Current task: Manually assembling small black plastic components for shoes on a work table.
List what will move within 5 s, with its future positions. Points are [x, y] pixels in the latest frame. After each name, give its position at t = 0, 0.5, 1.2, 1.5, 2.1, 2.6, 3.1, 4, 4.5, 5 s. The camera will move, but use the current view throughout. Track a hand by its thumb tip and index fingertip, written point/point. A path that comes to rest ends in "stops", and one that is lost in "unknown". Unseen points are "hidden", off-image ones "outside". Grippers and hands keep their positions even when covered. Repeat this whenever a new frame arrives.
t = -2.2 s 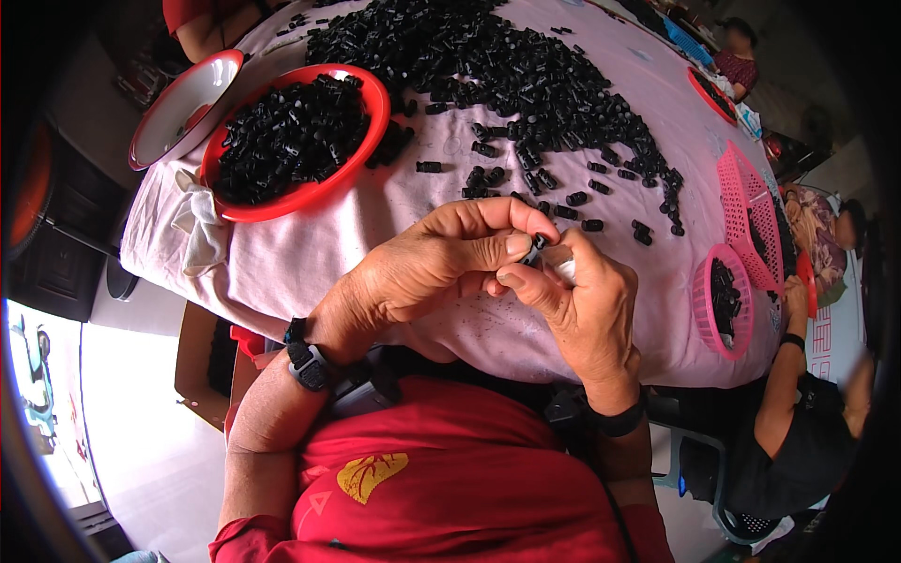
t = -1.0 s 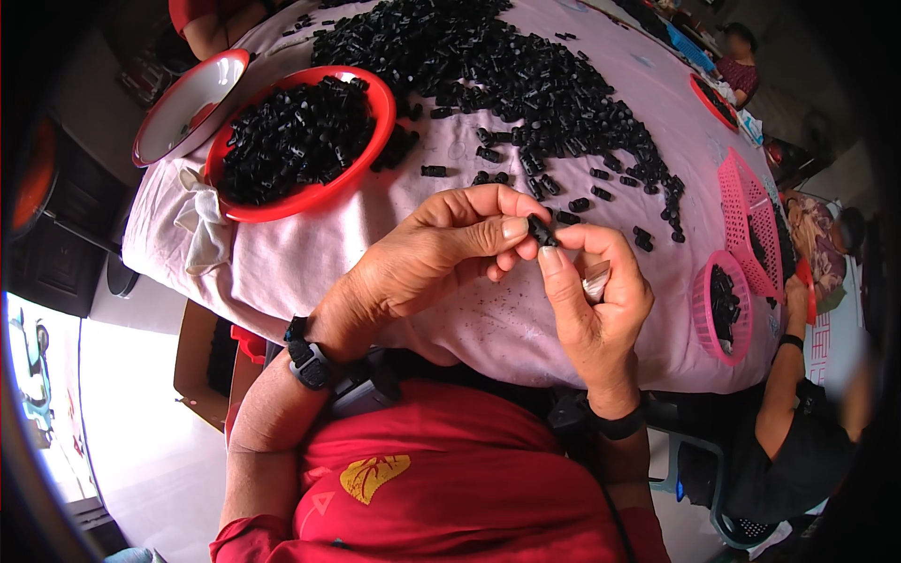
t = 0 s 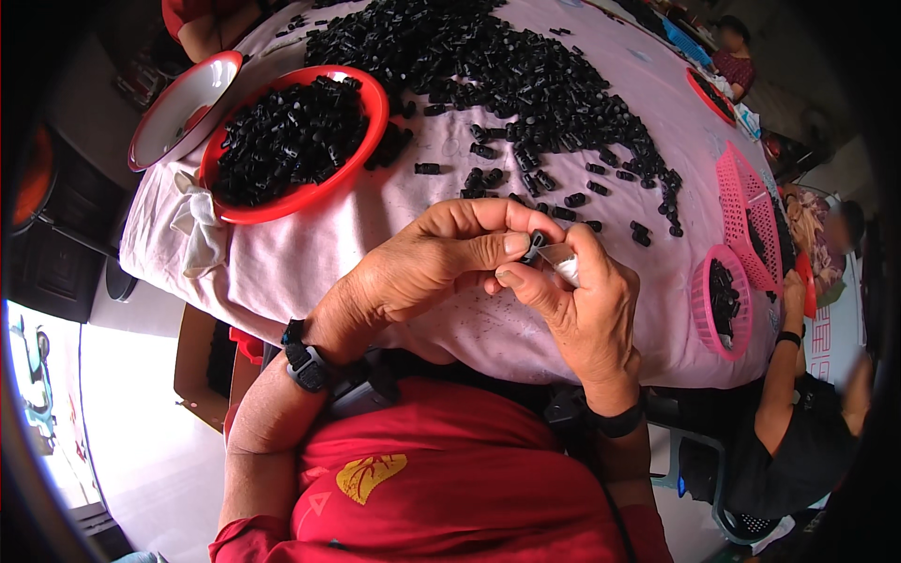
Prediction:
small blade with white wrapped handle: [562, 263] [561, 263] [562, 264] [550, 268] [595, 266] [597, 275] [573, 276] [556, 267] [561, 268] [574, 252]
small black plastic component: [534, 248] [534, 247] [535, 249] [532, 247] [525, 252] [533, 228] [525, 247] [530, 252] [480, 170] hidden
left hand: [525, 239]/[552, 235] [522, 238]/[548, 232] [522, 241]/[545, 235] [524, 240]/[545, 231] [519, 241]/[538, 230] [514, 226]/[538, 214] [518, 237]/[540, 235] [526, 246]/[549, 246] [456, 157]/[478, 156] [402, 144]/[409, 121]
right hand: [499, 275]/[553, 250] [496, 279]/[555, 256] [494, 280]/[552, 259] [492, 278]/[548, 260] [546, 246]/[545, 231] [548, 246]/[553, 235] [510, 272]/[556, 251] [497, 278]/[549, 264] [514, 269]/[556, 271] [536, 241]/[561, 239]

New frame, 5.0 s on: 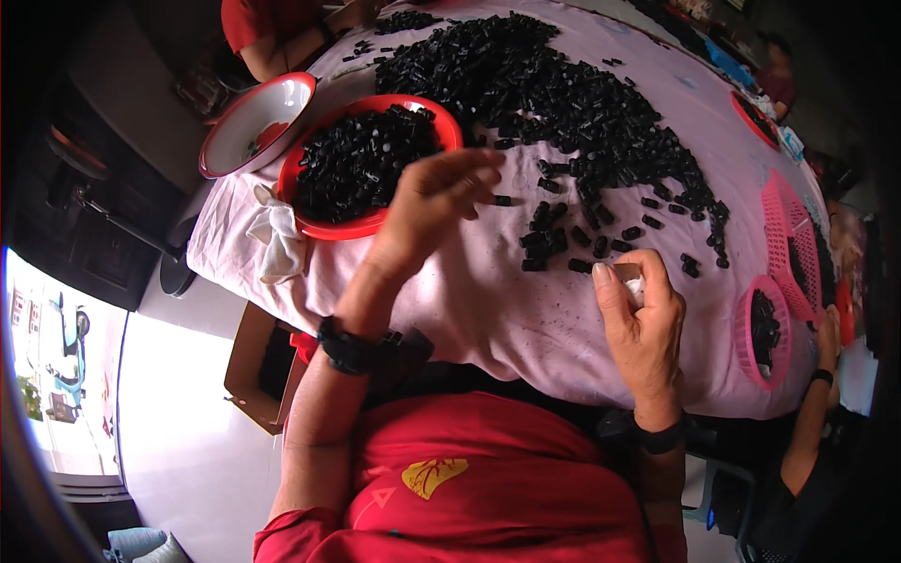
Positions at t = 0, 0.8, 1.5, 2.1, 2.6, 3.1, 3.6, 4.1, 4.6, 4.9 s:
small blade with white wrapped handle: [631, 283] [629, 284] [638, 288] [616, 294] [614, 295] [612, 294] [609, 295] [627, 312] [638, 313] [649, 305]
small black plastic component: [504, 200] [581, 260] [586, 273] [594, 284] [593, 283] [592, 283] [593, 282] [594, 277] stops
left hand: [481, 177]/[486, 155] [565, 267]/[571, 241] [579, 265]/[598, 255] [581, 277]/[606, 269] [588, 276]/[608, 271] [585, 275]/[604, 270] [583, 276]/[602, 271] [582, 266]/[603, 257] [573, 254]/[599, 257] [577, 268]/[599, 256]
right hand: [599, 272]/[620, 271] [600, 273]/[609, 262] [595, 281]/[614, 277] [558, 309]/[608, 288] [556, 308]/[612, 293] [557, 308]/[614, 296] [566, 302]/[604, 290] [576, 297]/[613, 288] [597, 290]/[616, 260] [601, 291]/[612, 260]

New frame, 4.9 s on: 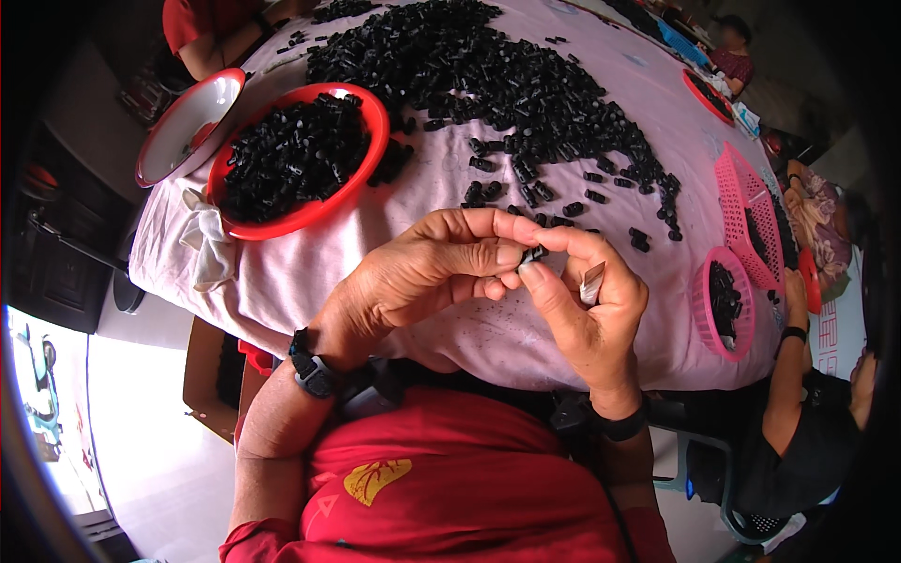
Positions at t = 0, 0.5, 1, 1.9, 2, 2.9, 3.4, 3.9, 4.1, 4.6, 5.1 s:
small blade with white wrapped handle: [591, 283] [574, 282] [556, 274] [557, 282] [582, 281] [598, 274] [594, 282] [588, 274] [589, 272] [581, 268] [568, 277]
small black plastic component: [473, 205] [473, 205] [473, 205] [473, 205] [473, 205] [473, 205] [473, 205] [473, 205] [473, 205] [471, 239] [505, 239]
left hand: [507, 249]/[533, 234] [510, 250]/[540, 234] [514, 251]/[542, 245] [519, 251]/[539, 246] [516, 251]/[536, 246] [513, 246]/[532, 236] [515, 249]/[531, 240] [322, 122]/[333, 120] [288, 117]/[306, 109] [471, 249]/[477, 234] [495, 227]/[522, 222]
right hand: [536, 271]/[546, 237] [512, 285]/[546, 276] [492, 295]/[543, 267] [498, 290]/[544, 275] [514, 278]/[549, 264] [549, 260]/[545, 247] [539, 261]/[542, 241] [544, 254]/[544, 251] [541, 252]/[543, 250] [537, 251]/[540, 256] [510, 273]/[531, 260]

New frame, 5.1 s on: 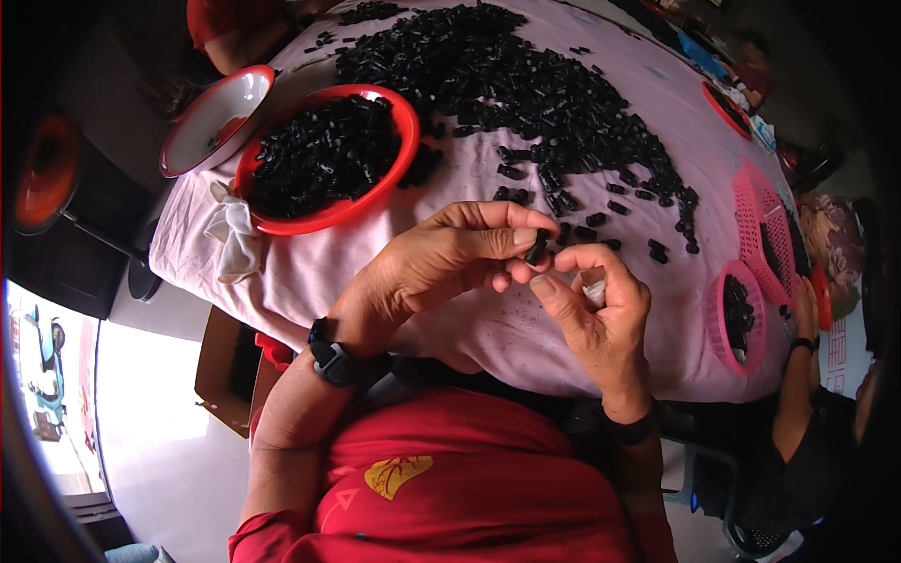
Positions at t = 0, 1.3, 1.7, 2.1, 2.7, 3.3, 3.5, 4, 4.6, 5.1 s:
small blade with white wrapped handle: [593, 286] [609, 290] [610, 276] [612, 270] [604, 285] [584, 286] [584, 286] [582, 286] [580, 286] [575, 293]
small black plastic component: [536, 246] [557, 255] [553, 257] [559, 260] [552, 263] [556, 274] stops
left hand: [525, 234]/[550, 231] [540, 234]/[560, 232] [543, 236]/[563, 236] [550, 259]/[562, 247] [545, 253]/[564, 253] [554, 270]/[574, 265] [554, 270]/[574, 266] [555, 266]/[573, 264] stops
right hand: [538, 280]/[557, 267] [563, 272]/[568, 263] [567, 268]/[562, 275] [570, 264]/[570, 284] [545, 287]/[575, 285] [521, 301]/[576, 283] unknown

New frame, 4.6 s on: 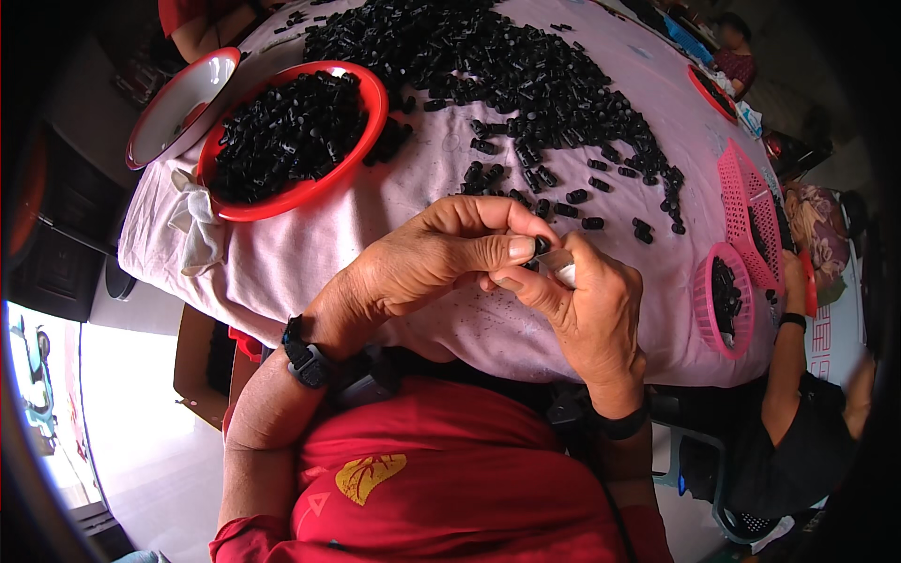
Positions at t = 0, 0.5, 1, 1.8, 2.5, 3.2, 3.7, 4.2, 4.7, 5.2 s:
small blade with white wrapped handle: [560, 267] [555, 274] [597, 273] [567, 264] [560, 265] [559, 266] [562, 269] [589, 255] [589, 271] [580, 273]
small black plastic component: [536, 252] [533, 250] [540, 231] [530, 250] [534, 250] [534, 251] [530, 252] [526, 251] [521, 249] [532, 253]
left hand: [530, 244]/[550, 243] [527, 239]/[548, 238] [520, 216]/[545, 211] [528, 242]/[553, 240] [527, 246]/[549, 244] [526, 247]/[550, 242] [526, 246]/[546, 246] [523, 241]/[543, 239] [514, 234]/[546, 235] [532, 244]/[560, 237]
right hand: [496, 281]/[553, 265] [497, 281]/[548, 270] [547, 251]/[560, 230] [500, 281]/[558, 259] [498, 279]/[557, 264] [496, 281]/[556, 268] [503, 274]/[548, 270] [546, 234]/[557, 249] [539, 257]/[554, 254] [519, 269]/[559, 263]

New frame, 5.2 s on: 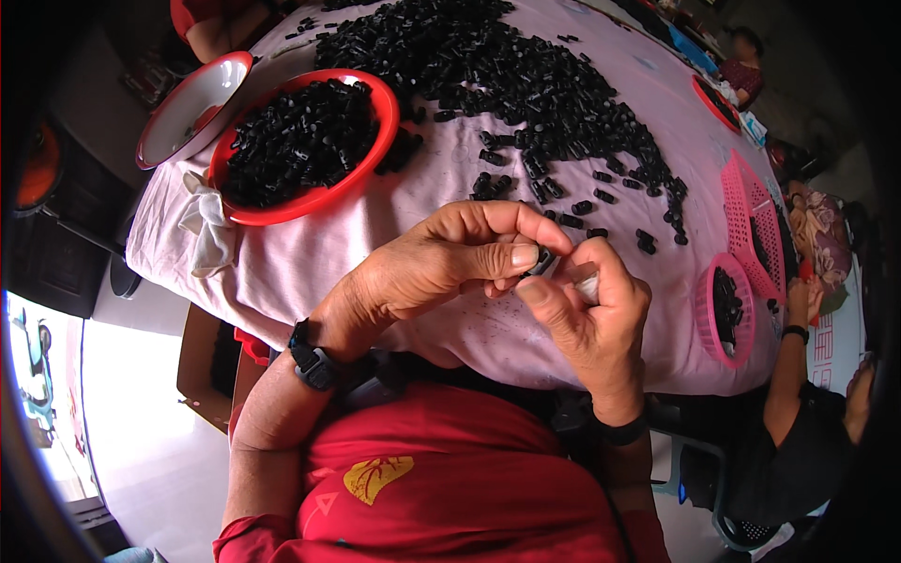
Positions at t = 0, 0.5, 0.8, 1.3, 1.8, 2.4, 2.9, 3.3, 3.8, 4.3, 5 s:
small blade with white wrapped handle: [584, 283] [570, 281] [569, 280] [568, 278] [569, 278] [564, 274] [566, 276] [573, 277] [583, 234] [569, 237] [592, 253]
small black plastic component: [539, 263] [538, 265] [541, 265] [541, 263] [540, 262] [538, 258] [538, 260] [440, 144] hidden hidden hidden
small black plastic component: hidden hidden hidden hidden hidden hidden hidden [472, 207] [472, 207] [472, 209] [541, 227]
left hand: [540, 254]/[566, 248] [537, 260]/[561, 253] [540, 256]/[563, 252] [539, 252]/[562, 251] [537, 251]/[560, 251] [533, 251]/[553, 250] [535, 252]/[557, 251] [429, 135]/[446, 133] [353, 128]/[355, 105] [463, 220]/[466, 205] [513, 220]/[536, 217]
right hand: [527, 278]/[565, 273] [502, 292]/[568, 278] [503, 294]/[569, 277] [504, 292]/[568, 278] [503, 291]/[565, 277] [503, 287]/[559, 276] [502, 290]/[561, 275] [515, 286]/[569, 279] [581, 245]/[582, 241] [562, 249]/[567, 252] [558, 252]/[571, 237]

